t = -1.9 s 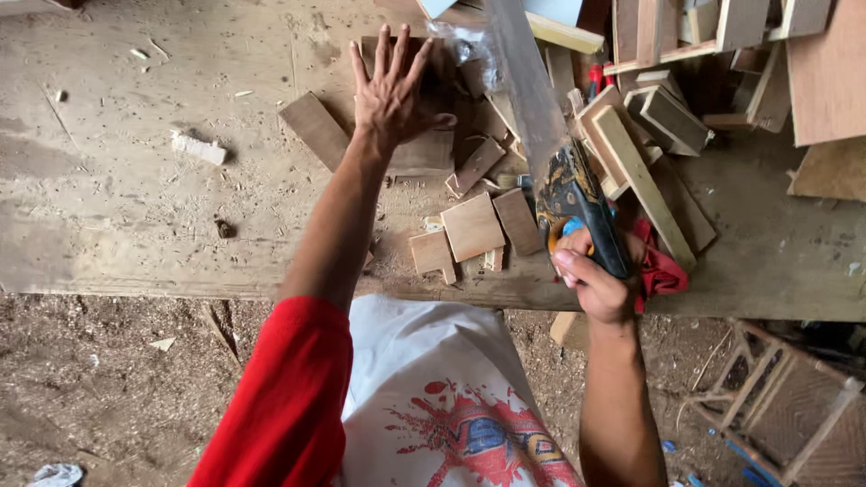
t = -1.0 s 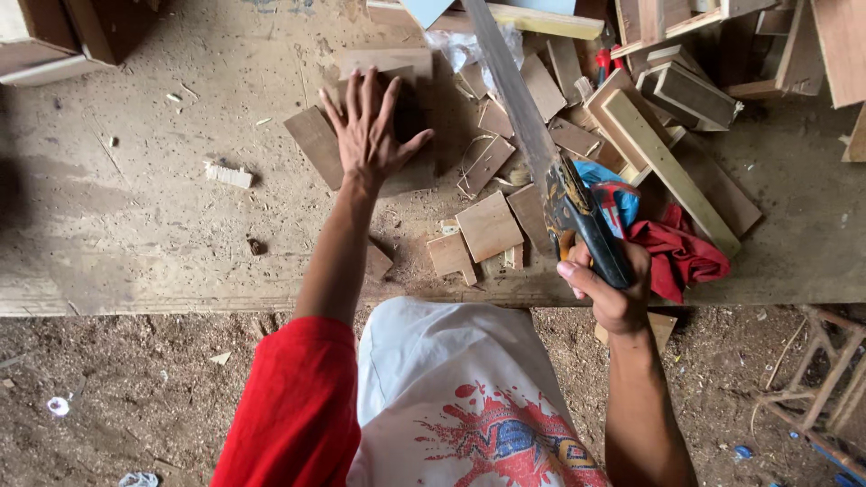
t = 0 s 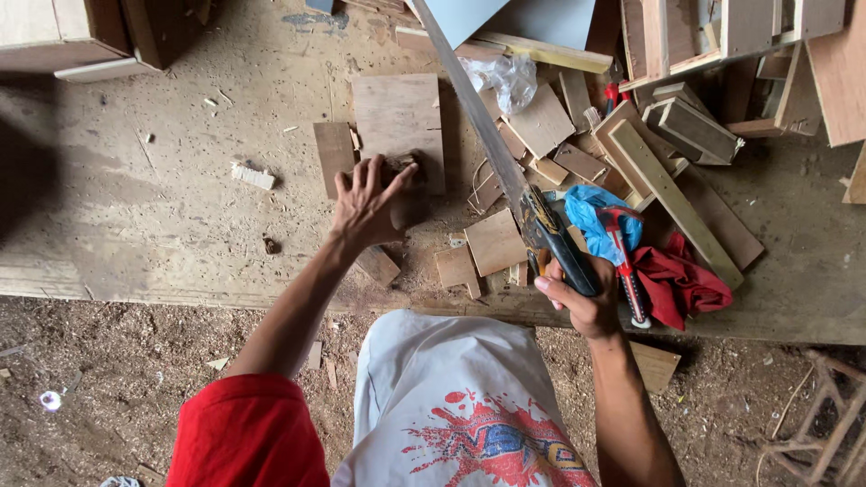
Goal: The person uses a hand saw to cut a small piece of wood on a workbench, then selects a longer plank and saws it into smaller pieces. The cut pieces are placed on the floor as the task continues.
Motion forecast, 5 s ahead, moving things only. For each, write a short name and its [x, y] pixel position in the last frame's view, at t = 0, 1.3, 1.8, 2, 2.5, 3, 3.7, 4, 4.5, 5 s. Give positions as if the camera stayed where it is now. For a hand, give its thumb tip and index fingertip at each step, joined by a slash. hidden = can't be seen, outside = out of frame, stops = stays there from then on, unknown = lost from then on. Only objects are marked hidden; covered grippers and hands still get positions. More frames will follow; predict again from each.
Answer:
hand saw with black handle: [514, 183] [432, 194] [372, 211] [374, 209] [364, 201] [369, 202] [373, 180] [378, 179] [456, 172] [456, 172]
dark weathered wood block: [395, 189] [316, 204] [308, 235] [312, 241] [310, 236] [310, 239] [341, 224] [356, 227] [424, 232] [424, 232]
left hand: [401, 237]/[410, 164] [362, 222]/[300, 187] [360, 216]/[314, 198] [360, 223]/[315, 206] [357, 223]/[310, 205] [353, 226]/[312, 208] [355, 212]/[321, 194] [350, 209]/[319, 190] [457, 268]/[442, 225] [594, 360]/[599, 345]
right hand: [545, 280]/[556, 286] [494, 287]/[503, 291] [425, 294]/[435, 296] [418, 308]/[431, 311] [412, 305]/[426, 308] [414, 308]/[431, 310] [416, 310]/[423, 307] [413, 308]/[417, 299] [489, 313]/[485, 304] [620, 364]/[623, 362]

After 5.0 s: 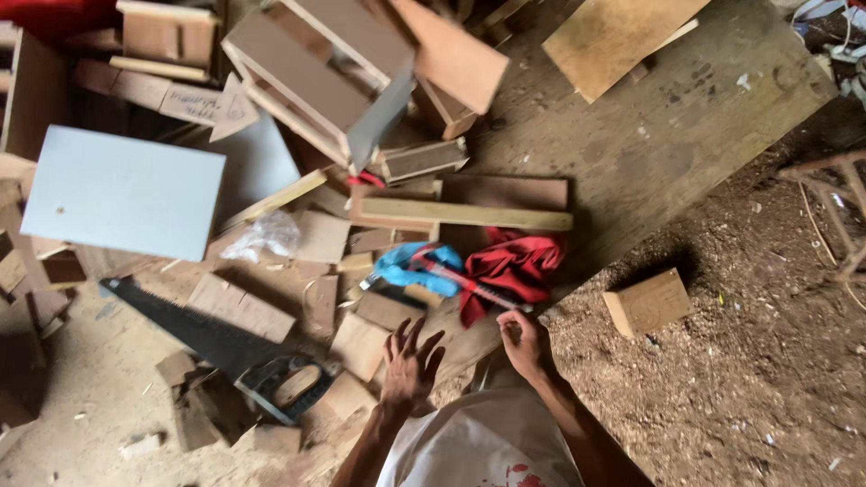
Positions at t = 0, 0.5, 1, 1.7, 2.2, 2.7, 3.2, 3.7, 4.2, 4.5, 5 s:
brown plywood panel with long pale strip: [467, 210] [467, 210] [447, 183] [438, 198] [481, 187] [503, 164] [504, 42] [486, 13] [483, 31] stops
yellowish plywood panel: [622, 34] [622, 34] [622, 34] [622, 34] [622, 34] [622, 34] [622, 34] [622, 34] [622, 34] outside outside
left hand: [441, 351]/[440, 334] [518, 263]/[509, 240] [496, 244]/[490, 236] [432, 215]/[446, 211] [462, 203]/[457, 197] [498, 174]/[469, 185] [550, 41]/[512, 43] [532, 30]/[482, 9] [551, 103]/[530, 69] [578, 114]/[548, 68] [536, 80]/[509, 57]
right hand: [502, 325]/[501, 321] [546, 220]/[545, 209] [521, 194]/[520, 160] [542, 185]/[540, 172] [580, 175]/[565, 162] [588, 142]/[574, 142] [569, 121]/[561, 129] [520, 85]/[522, 68] [573, 76]/[590, 69] [570, 26]/[575, 21] [525, 73]/[520, 63]

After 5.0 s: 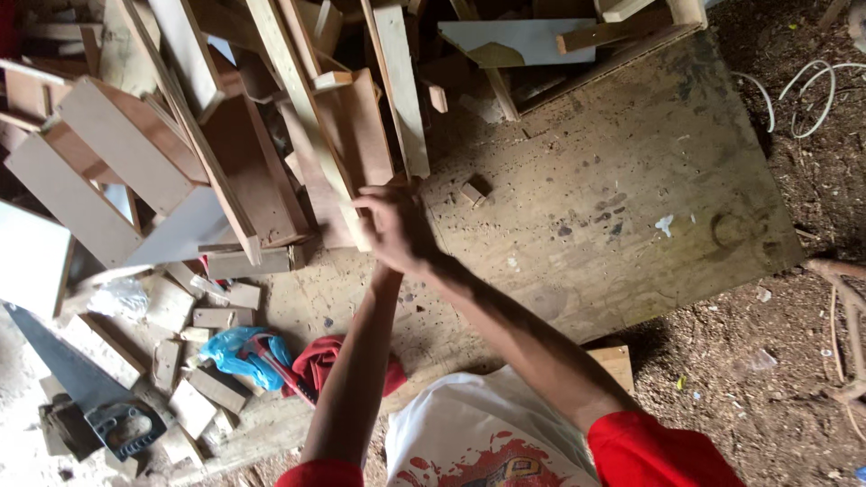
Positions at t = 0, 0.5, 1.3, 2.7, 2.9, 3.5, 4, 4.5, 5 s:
yellowish plywood panel: [401, 92] [400, 87] [380, 91] [372, 94] stops
small wood block: [474, 192] [474, 192] [474, 192] [387, 306] [356, 308] [311, 308] stops
long reddish plank: [193, 135] [193, 135] [193, 135] [193, 135] [193, 135] [204, 166] [188, 165] outside [92, 237]
left hand: [424, 199]/[386, 174] [435, 166]/[399, 167] [406, 192]/[381, 181] [411, 304]/[397, 292] [375, 314]/[372, 298] [283, 237]/[296, 231] [220, 215]/[244, 196] [100, 298]/[144, 237] [209, 296]/[259, 258]
right hand: [364, 220]/[360, 207] [443, 171]/[458, 137] [426, 104]/[433, 66] [414, 292]/[398, 283] [394, 301]/[382, 281] [281, 222]/[302, 216] [353, 286]/[358, 268] [253, 380]/[225, 304] [248, 296]/[259, 263]

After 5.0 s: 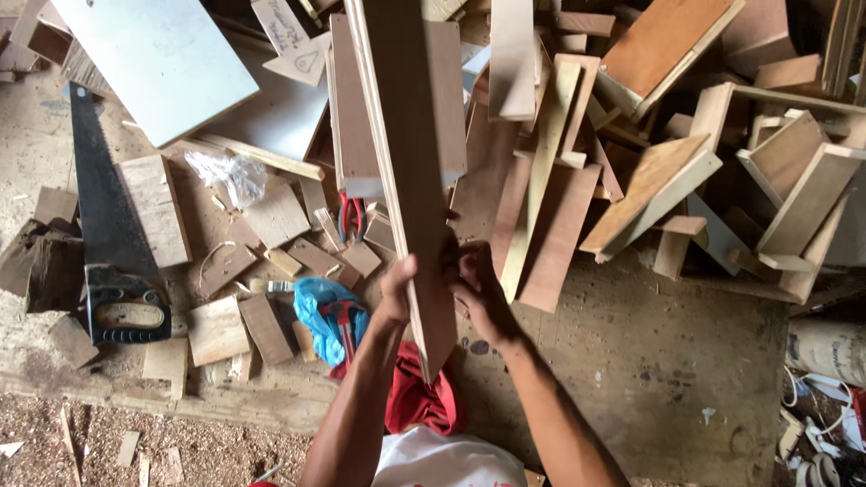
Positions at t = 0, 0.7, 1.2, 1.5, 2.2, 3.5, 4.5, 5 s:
hand saw with black handle: [111, 223] [111, 223] [111, 223] [111, 223] [111, 223] [127, 183] [49, 452] outside
long reddish plank: [406, 162] [453, 182] [336, 298] [150, 478] outside [101, 327] [157, 388] [124, 346]
left hand: [410, 261]/[450, 248] [368, 283]/[476, 188] [328, 446]/[369, 338] outside/[258, 480] outside [169, 341]/[116, 349] outside [140, 465]/[159, 469]
right hand: [446, 281]/[451, 253] [530, 327]/[522, 326] [495, 390]/[502, 395] [439, 432]/[453, 430] [272, 437]/[287, 416] [217, 266]/[220, 251] [163, 440]/[149, 431] [115, 467]/[103, 453]

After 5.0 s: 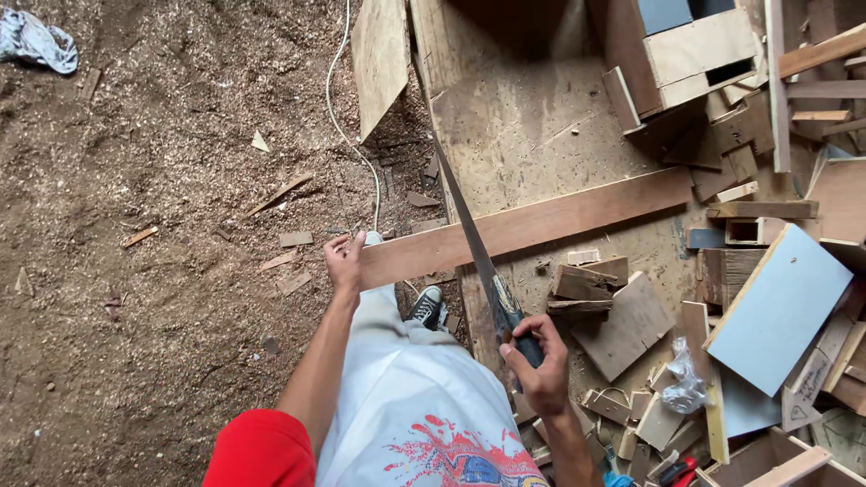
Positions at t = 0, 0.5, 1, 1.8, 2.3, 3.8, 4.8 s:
hand saw with black handle: [484, 268] [471, 254] [443, 222] [453, 216] [478, 231] [434, 187] [464, 210]
long reddish plank: [521, 227] [484, 212] [518, 206] [502, 207] [517, 207] [526, 206] [523, 198]
left hand: [365, 233]/[348, 236] [352, 227]/[344, 231] [387, 214]/[367, 217] stops
right hand: [505, 349]/[518, 336] [491, 338]/[502, 329] [463, 304]/[474, 297] [481, 293]/[491, 291] [508, 286]/[515, 281] [431, 210]/[441, 203] [497, 249]/[518, 231]

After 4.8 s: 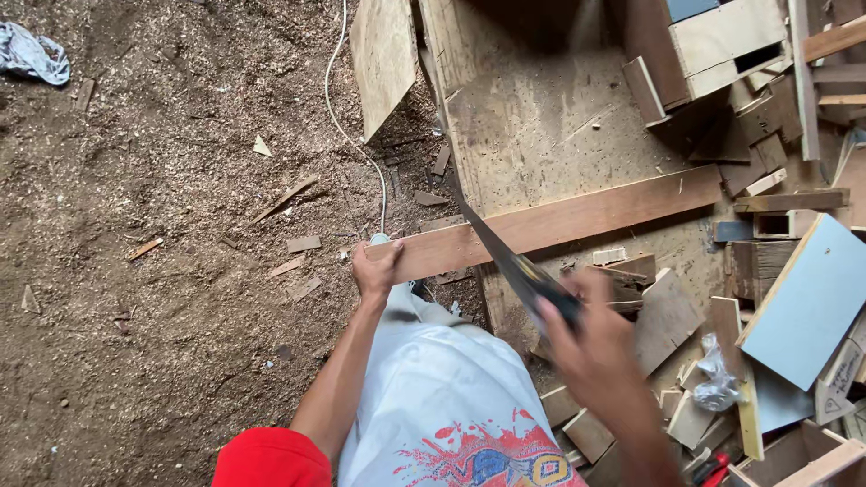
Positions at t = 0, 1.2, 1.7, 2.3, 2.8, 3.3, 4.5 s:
hand saw with black handle: [514, 268] [510, 270] [521, 289] [521, 279] [525, 277] stops
right hand: [545, 302]/[564, 281] [552, 299]/[571, 288] [564, 324]/[588, 312] [566, 303]/[589, 289] [569, 300]/[586, 290] [561, 302]/[578, 291] [560, 297]/[574, 285]

